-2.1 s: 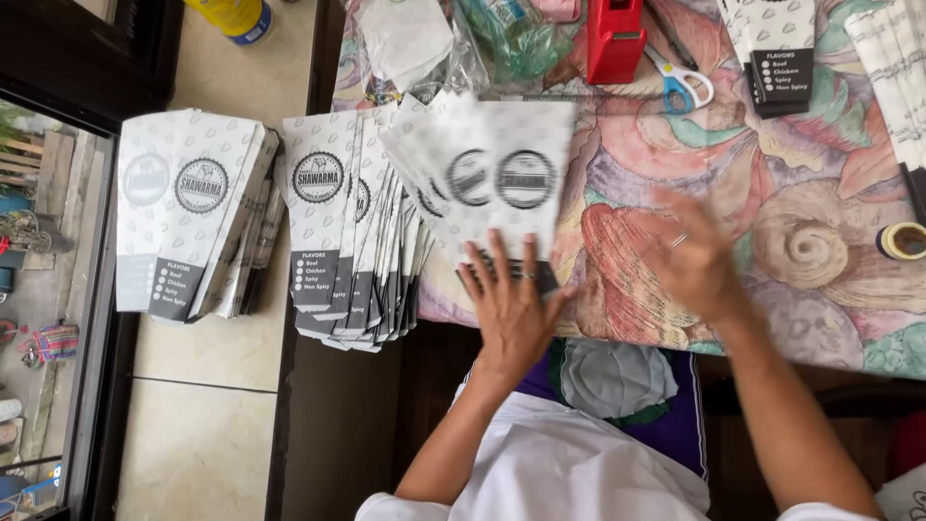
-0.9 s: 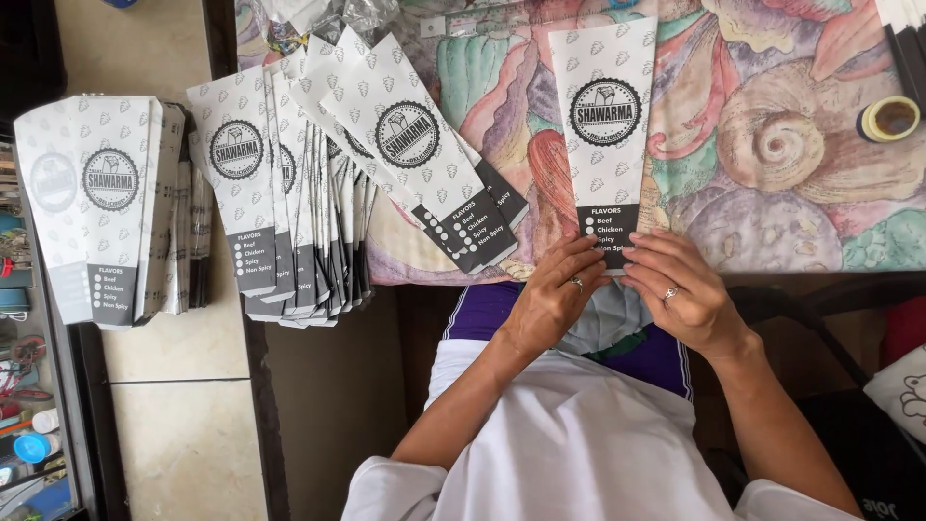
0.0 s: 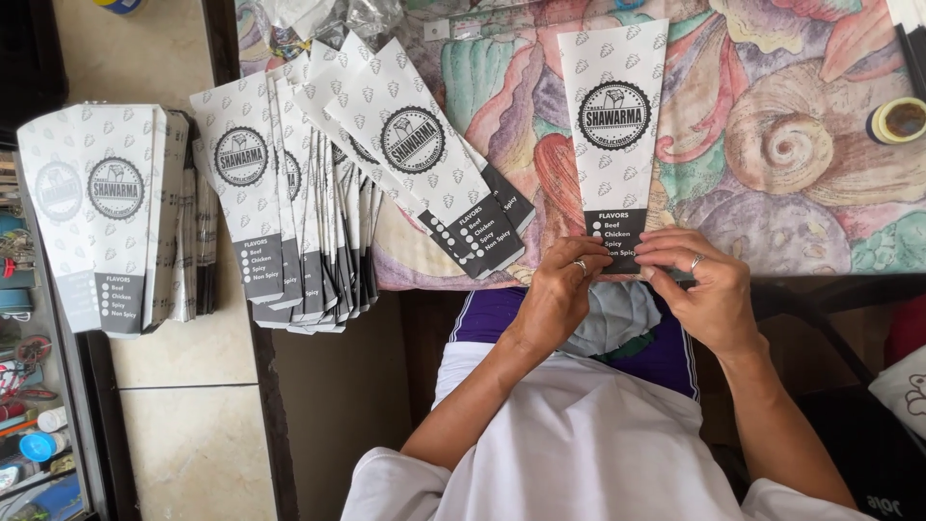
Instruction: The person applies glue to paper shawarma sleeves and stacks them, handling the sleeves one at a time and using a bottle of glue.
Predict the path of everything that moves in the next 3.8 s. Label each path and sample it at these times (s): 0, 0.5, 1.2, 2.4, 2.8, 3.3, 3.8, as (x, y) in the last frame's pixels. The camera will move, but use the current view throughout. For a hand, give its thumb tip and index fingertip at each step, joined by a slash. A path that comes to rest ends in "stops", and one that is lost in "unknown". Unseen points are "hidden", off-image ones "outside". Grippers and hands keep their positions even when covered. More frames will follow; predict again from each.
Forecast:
paper shawarma sleeve: (615, 139) (664, 142) (777, 129) (777, 129) (777, 129) (784, 128) (835, 133)
paper shawarma sleeve: (422, 156) (424, 156) (596, 168) (652, 141) (651, 140) (647, 138) (742, 130)
left hand: (598, 260)/(610, 262) (528, 215)/(524, 187) (580, 240)/(581, 216) (652, 276)/(642, 271) (652, 265)/(646, 256) (630, 265)/(659, 235) (704, 260)/(739, 232)
right hand: (638, 263)/(637, 261) (664, 259)/(659, 235) (645, 275)/(642, 257) (662, 273)/(666, 273) (659, 265)/(670, 262) (753, 249)/(757, 232) (794, 254)/(802, 232)

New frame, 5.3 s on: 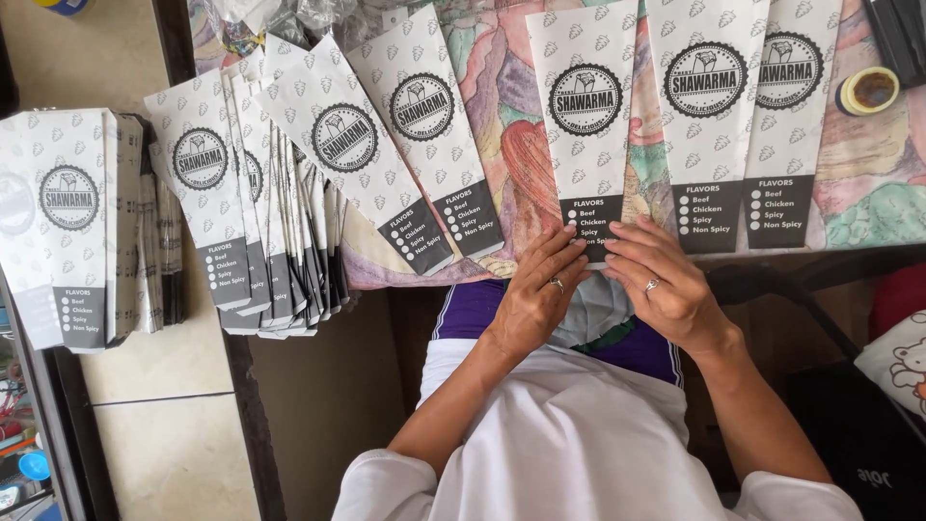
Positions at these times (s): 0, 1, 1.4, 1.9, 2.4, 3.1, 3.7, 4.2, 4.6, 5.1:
paper shawarma sleeve: (789, 109) (799, 106) (800, 107) (769, 117) stops
paper shawarma sleeve: (587, 126) (605, 122) (636, 118) (638, 117) (653, 117) stops
paper shawarma sleeve: (430, 130) (430, 130) (430, 130) (429, 132) (582, 119) (580, 122) (578, 122) (586, 122) stops
paper shawarma sleeve: (356, 156) (356, 156) (356, 156) (356, 156) (356, 156) (356, 156) (356, 156) (488, 128) (509, 131) (508, 132)
left hand: (592, 271)/(589, 261) (605, 253)/(624, 229) (631, 250)/(654, 224) (476, 239)/(485, 184) (593, 231)/(612, 196) (590, 262)/(583, 258) (557, 249)/(579, 245) (498, 237)/(515, 189) (553, 234)/(545, 202) (531, 271)/(526, 260)
right hand: (601, 265)/(602, 256) (719, 235)/(712, 225) (706, 245)/(713, 230) (644, 252)/(645, 233) (644, 250)/(643, 230) (599, 261)/(603, 259) (610, 247)/(600, 251) (620, 247)/(593, 239) (616, 246)/(589, 239) (541, 266)/(547, 259)

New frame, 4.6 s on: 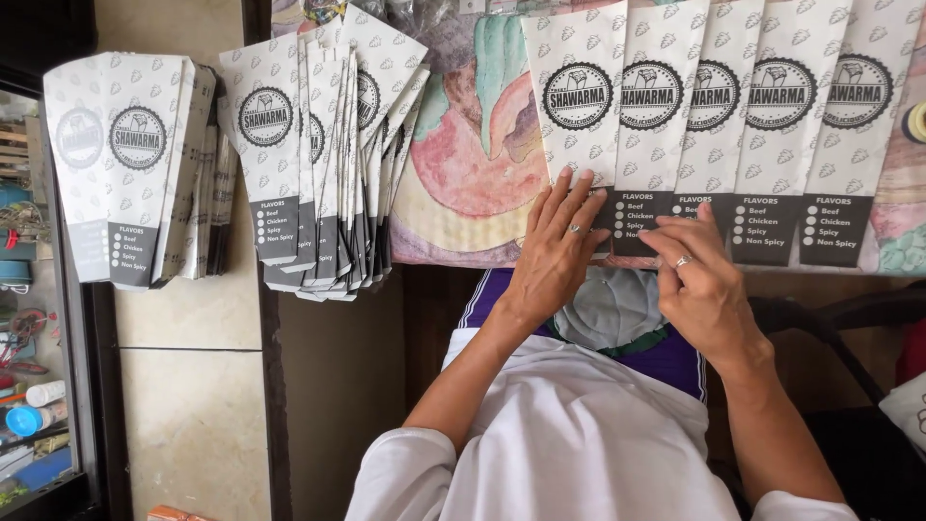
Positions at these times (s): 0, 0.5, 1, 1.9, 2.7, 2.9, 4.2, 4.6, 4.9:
paper shawarma sleeve: hidden hidden hidden (277, 141) (518, 118) (509, 116) (511, 126) stops
left hand: (603, 230)/(603, 194) (579, 263)/(575, 252) (572, 243)/(572, 237) (310, 228)/(299, 177) (531, 208)/(494, 144) (477, 196)/(472, 159) (477, 223)/(487, 195) (526, 263)/(521, 252) (517, 256)/(517, 250)
right hand: (668, 246)/(643, 235) (589, 259)/(596, 252) (590, 245)/(597, 242) (588, 250)/(591, 246) (596, 252)/(586, 242) (590, 247)/(570, 237) (532, 260)/(532, 224) (530, 263)/(537, 254) (533, 254)/(540, 255)

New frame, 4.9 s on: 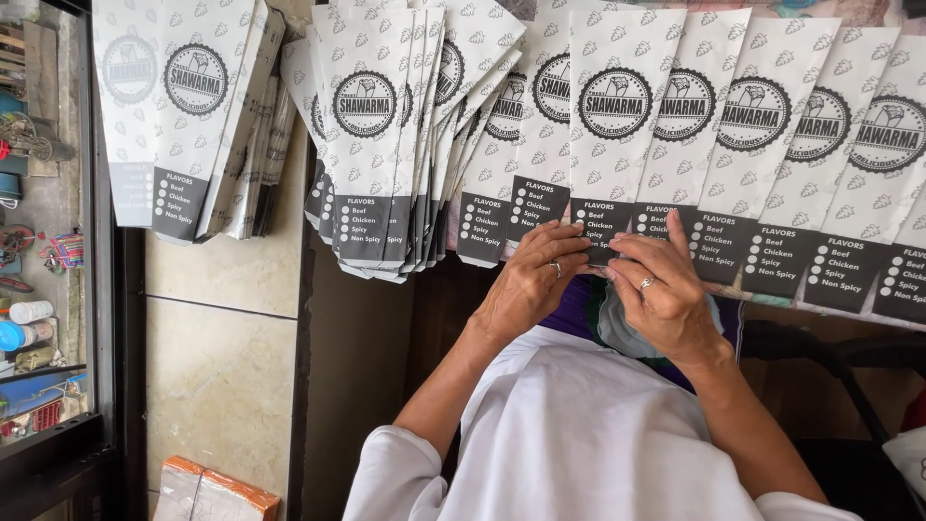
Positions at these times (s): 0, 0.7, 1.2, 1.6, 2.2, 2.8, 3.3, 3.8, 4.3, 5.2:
paper shawarma sleeve: (499, 140) (499, 140) (499, 140) (499, 140) (499, 140) (495, 135) (498, 126) (499, 128) (517, 134) (507, 116)
left hand: (588, 263)/(590, 257) (572, 257)/(594, 249) (537, 259)/(538, 234) (534, 254)/(532, 244) (545, 250)/(536, 235) (468, 254)/(469, 239) (474, 244)/(474, 228) (476, 231)/(472, 225) (474, 243)/(485, 232) (905, 290)/(893, 286)
right hand: (606, 264)/(614, 266) (613, 254)/(608, 243) (614, 256)/(599, 245) (545, 257)/(547, 251) (557, 247)/(559, 244) (553, 245)/(541, 240) (485, 248)/(491, 239) (492, 234)/(500, 236) (509, 247)/(507, 247) outside

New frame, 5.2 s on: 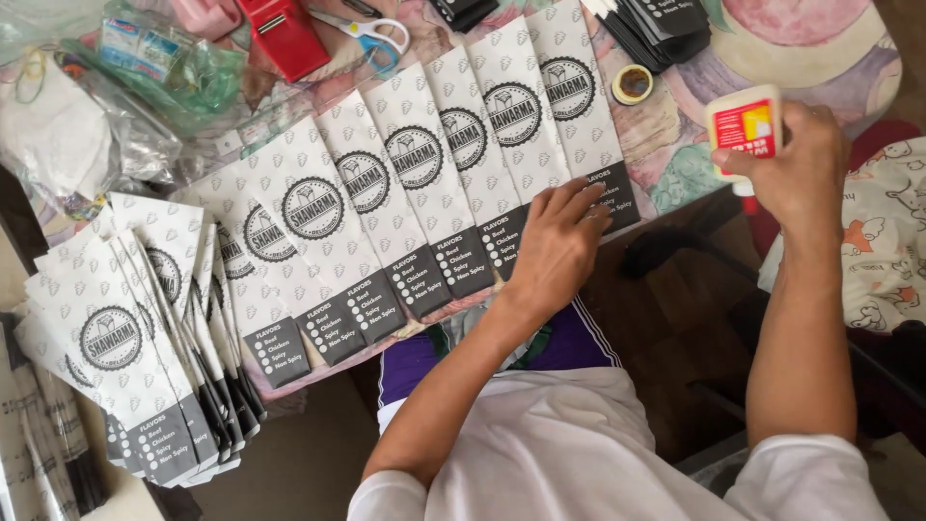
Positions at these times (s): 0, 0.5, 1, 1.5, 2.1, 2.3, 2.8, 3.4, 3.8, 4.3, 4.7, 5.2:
white glue bottle with red nozzle: (744, 130) (734, 192) (720, 201) (719, 203) (719, 208) (688, 213) (677, 216) (724, 209) (659, 221) (646, 231) (641, 232) (657, 227)
left hand: (606, 216)/(601, 216) (611, 225)/(601, 198) (598, 239)/(601, 198) (597, 236)/(600, 198) (606, 219)/(600, 197) (587, 210)/(599, 202) (578, 214)/(597, 198) (550, 216)/(557, 225) (559, 259)/(553, 230) (565, 266)/(553, 232) (545, 242)/(554, 230) (525, 248)/(553, 227)
right hand: (714, 157)/(753, 140) (709, 206)/(754, 173) (695, 212)/(739, 192) (694, 215)/(740, 191) (698, 220)/(742, 196) (663, 226)/(704, 211) (654, 230)/(693, 214) (711, 217)/(732, 202) (640, 236)/(674, 214) (626, 244)/(660, 226) (623, 246)/(656, 230) (641, 240)/(676, 216)

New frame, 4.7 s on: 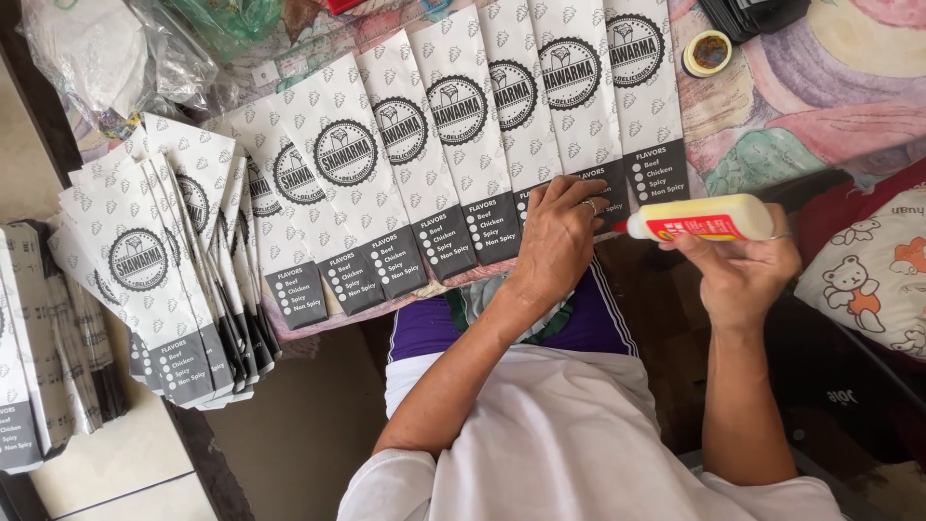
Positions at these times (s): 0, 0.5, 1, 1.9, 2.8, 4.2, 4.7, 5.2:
white glue bottle with red nozzle: (702, 220) (719, 217) (724, 216) (721, 219) (647, 225) (689, 224) (588, 230) (581, 232)
left hand: (592, 218)/(604, 207) (570, 222)/(604, 204) (571, 221)/(605, 203) (546, 212)/(552, 213) (561, 251)/(545, 223) (528, 231)/(548, 219) (490, 253)/(488, 245) (514, 265)/(492, 245)
right hand: (679, 233)/(717, 220) (700, 229)/(743, 208) (703, 226)/(745, 209) (702, 230)/(735, 210) (628, 239)/(660, 215) (674, 231)/(706, 213) (574, 245)/(597, 236) (565, 247)/(589, 229)

